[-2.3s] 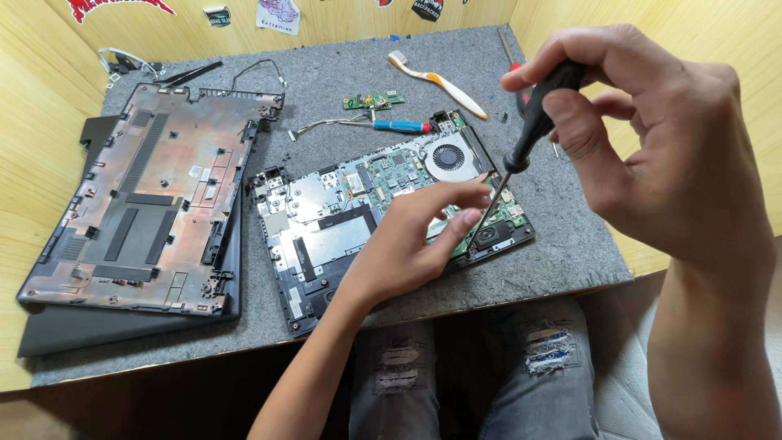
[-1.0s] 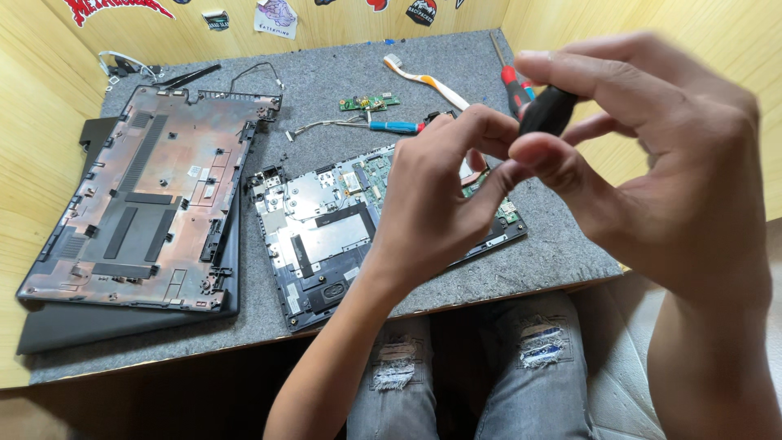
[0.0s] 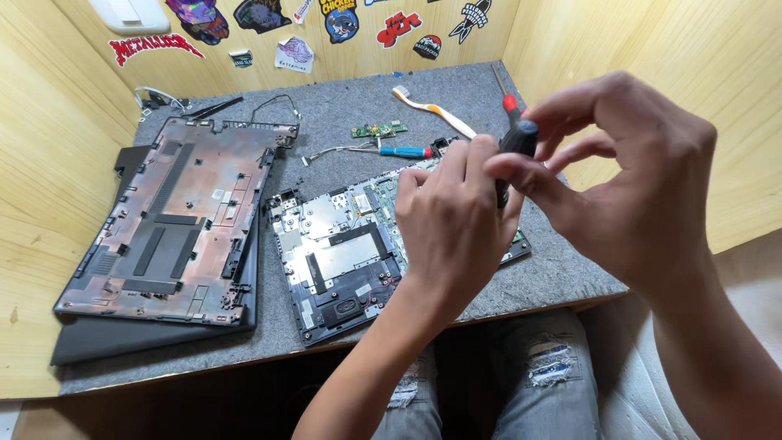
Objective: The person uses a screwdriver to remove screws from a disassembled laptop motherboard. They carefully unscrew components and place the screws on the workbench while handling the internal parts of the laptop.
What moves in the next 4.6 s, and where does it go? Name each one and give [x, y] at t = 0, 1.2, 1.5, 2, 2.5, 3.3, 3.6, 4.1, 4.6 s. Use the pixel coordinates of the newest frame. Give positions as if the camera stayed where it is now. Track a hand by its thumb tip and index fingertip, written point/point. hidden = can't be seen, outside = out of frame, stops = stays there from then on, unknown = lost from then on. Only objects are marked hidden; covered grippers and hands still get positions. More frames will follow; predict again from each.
black-handled screwdriver: [513, 149] [534, 168] [511, 176] [499, 195] [504, 182] [513, 171] [462, 171] [414, 193] [359, 198]
left hand: [517, 176]/[489, 161] [531, 193]/[506, 187] [529, 192]/[530, 144] [525, 190]/[498, 178] [532, 206]/[492, 180] [520, 210]/[529, 198] [525, 212]/[470, 191] [468, 175]/[449, 205] [398, 167]/[415, 201]
right hand: [492, 170]/[538, 112] [510, 178]/[495, 115] [515, 143]/[493, 108] [513, 152]/[485, 132] [483, 184]/[474, 140] [542, 165]/[504, 129] [533, 208]/[525, 180] [468, 258]/[469, 258] [468, 258]/[468, 258]

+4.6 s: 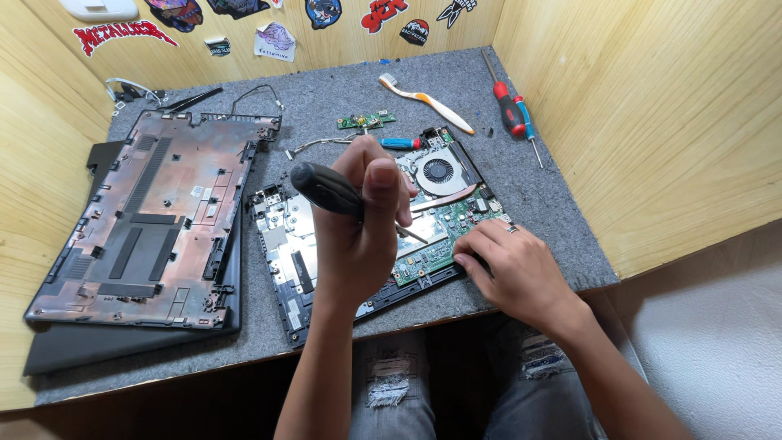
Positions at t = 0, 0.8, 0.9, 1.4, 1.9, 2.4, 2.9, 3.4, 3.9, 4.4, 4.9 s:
black-handled screwdriver: [340, 198] [326, 202] [318, 199] [536, 165] [625, 124] [575, 130] [574, 134] [592, 128] [587, 143] [591, 155] [575, 146]
left hand: [381, 164]/[402, 199] [367, 172]/[390, 208] [360, 174]/[377, 209] [533, 182]/[539, 143] [530, 216]/[528, 209] [516, 215]/[515, 216] [516, 215]/[514, 219] [556, 177]/[573, 161] [580, 187]/[551, 181] [578, 184]/[567, 178] [589, 179]/[556, 163]
right hand: [460, 254]/[461, 253] [541, 189]/[532, 187] [554, 183]/[538, 176] [515, 189]/[548, 128] [674, 87]/[690, 57] [582, 93]/[609, 80] [578, 104]/[607, 90] [580, 132]/[588, 115] [576, 96]/[626, 57] [566, 105]/[583, 66] [564, 100]/[590, 69]

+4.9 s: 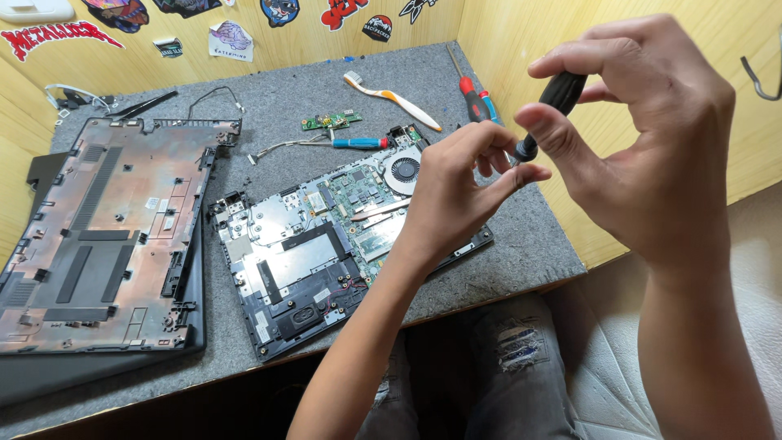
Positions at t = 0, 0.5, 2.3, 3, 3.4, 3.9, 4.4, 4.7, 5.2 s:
black-handled screwdriver: [530, 143] [529, 138] hidden [538, 105] [511, 113] [409, 138] [289, 147] [295, 148] [296, 146]
left hand: [548, 176]/[515, 160] [518, 166]/[524, 165] [468, 156]/[461, 153] [455, 191]/[454, 189] [441, 194]/[442, 195] [349, 231]/[352, 230] [337, 229]/[339, 225] stops
right hand: [515, 98]/[539, 65] [535, 86]/[532, 53] unknown

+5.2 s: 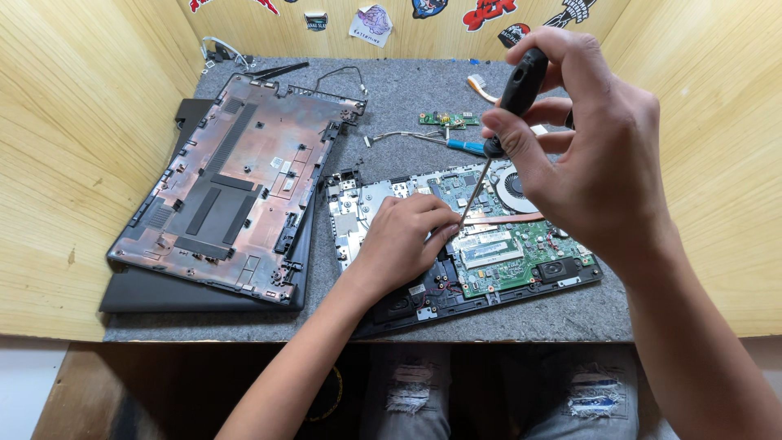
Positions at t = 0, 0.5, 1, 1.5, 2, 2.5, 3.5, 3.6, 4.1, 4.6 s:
black-handled screwdriver: [496, 144] [506, 147] [520, 142] [527, 170] [563, 170] [559, 195] [291, 264] [298, 231] [419, 125] [501, 132]
left hand: [456, 230]/[459, 228] [452, 230]/[455, 229] [439, 223]/[449, 218] [420, 209]/[431, 206] [422, 212]/[433, 205] [425, 214]/[433, 207] [402, 201]/[413, 167] [399, 205]/[411, 170] [464, 142]/[469, 153] [509, 173]/[488, 177]
right hand: [487, 108]/[517, 57] [536, 128]/[532, 85] [529, 88]/[550, 84] [525, 92]/[524, 127] [590, 113]/[601, 94] [567, 127]/[565, 115] [389, 235]/[388, 204] [397, 220]/[398, 206] [500, 187]/[479, 177] [539, 154]/[541, 93]

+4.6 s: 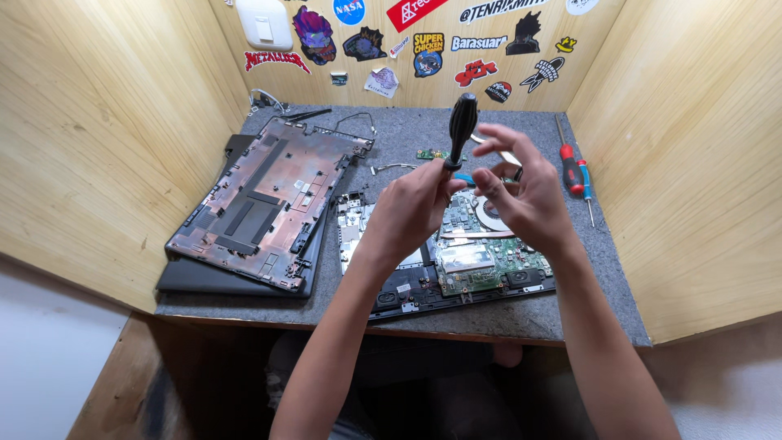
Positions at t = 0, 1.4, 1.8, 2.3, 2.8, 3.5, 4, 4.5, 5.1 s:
black-handled screwdriver: [455, 156] [460, 156] [456, 167] [457, 169] [456, 176] [458, 167] [458, 169] [468, 149] [467, 166]
left hand: [461, 186]/[447, 189] [442, 230]/[440, 233] [446, 217]/[451, 205] [455, 205]/[450, 206] [455, 192]/[463, 188] [467, 181]/[465, 174] [459, 178]/[465, 176] [472, 178]/[474, 144] [481, 179]/[459, 167]
right hand: [473, 169]/[479, 129] [453, 124]/[466, 111] [458, 139]/[452, 131] [440, 138]/[446, 110] [441, 142]/[439, 116] [438, 145]/[440, 119] [470, 157]/[438, 123] [458, 155]/[447, 82] [473, 148]/[449, 98]

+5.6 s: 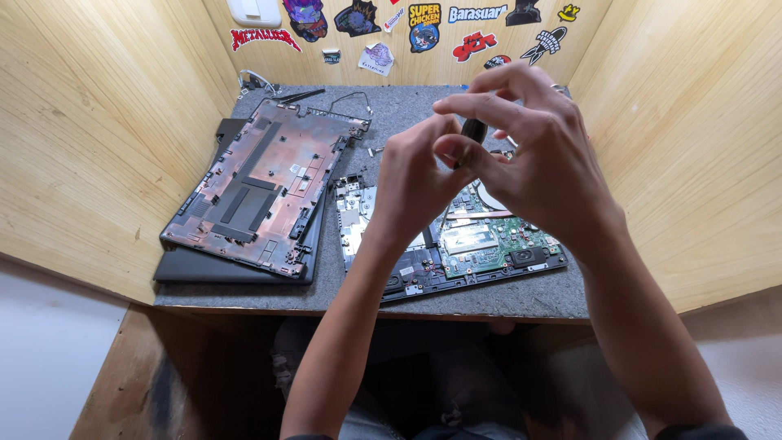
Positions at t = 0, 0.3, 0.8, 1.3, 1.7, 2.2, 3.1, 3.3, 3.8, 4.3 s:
black-handled screwdriver: [470, 137] [468, 141] [462, 134] [467, 132] [467, 142] [471, 136] [545, 110] [551, 115] [545, 139] [547, 140]
left hand: [486, 152]/[450, 154] [478, 161]/[482, 139] [482, 151]/[454, 150] [470, 161]/[461, 151] [471, 160]/[476, 138] [470, 194]/[455, 165] [444, 219]/[436, 217] [431, 193]/[426, 196] [408, 160]/[403, 165] [391, 146]/[392, 154]
right hand: [448, 142]/[441, 102] [481, 124]/[453, 83] [441, 125]/[444, 108] [439, 130]/[440, 100] [486, 125]/[455, 88] [468, 110]/[467, 72] [571, 80]/[596, 53] [578, 92]/[604, 73] [575, 122]/[607, 107] [578, 123]/[607, 114]

